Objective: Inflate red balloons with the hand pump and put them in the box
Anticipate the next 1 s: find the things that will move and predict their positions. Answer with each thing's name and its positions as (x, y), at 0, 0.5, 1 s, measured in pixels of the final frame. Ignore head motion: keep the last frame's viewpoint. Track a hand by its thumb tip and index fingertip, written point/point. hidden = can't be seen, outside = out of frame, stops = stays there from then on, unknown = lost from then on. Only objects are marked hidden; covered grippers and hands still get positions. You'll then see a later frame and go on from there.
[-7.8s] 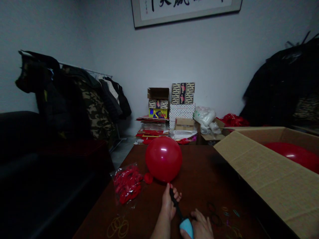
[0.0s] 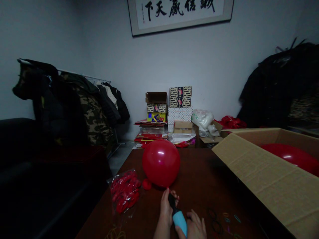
blue and black hand pump: (178, 218) (179, 221) (181, 228)

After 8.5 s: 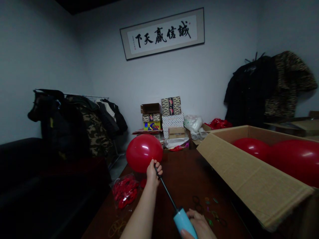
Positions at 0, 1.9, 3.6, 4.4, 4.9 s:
inflated red balloon: (145, 153) (148, 147) (155, 149) (169, 149) (158, 145)
blue and black hand pump: (181, 218) (182, 222) (184, 224) (180, 219) (184, 234)
left hand: (155, 158)/(156, 163) (162, 164)/(162, 170) (163, 167)/(163, 173) (168, 170)/(169, 176) (162, 164)/(162, 169)

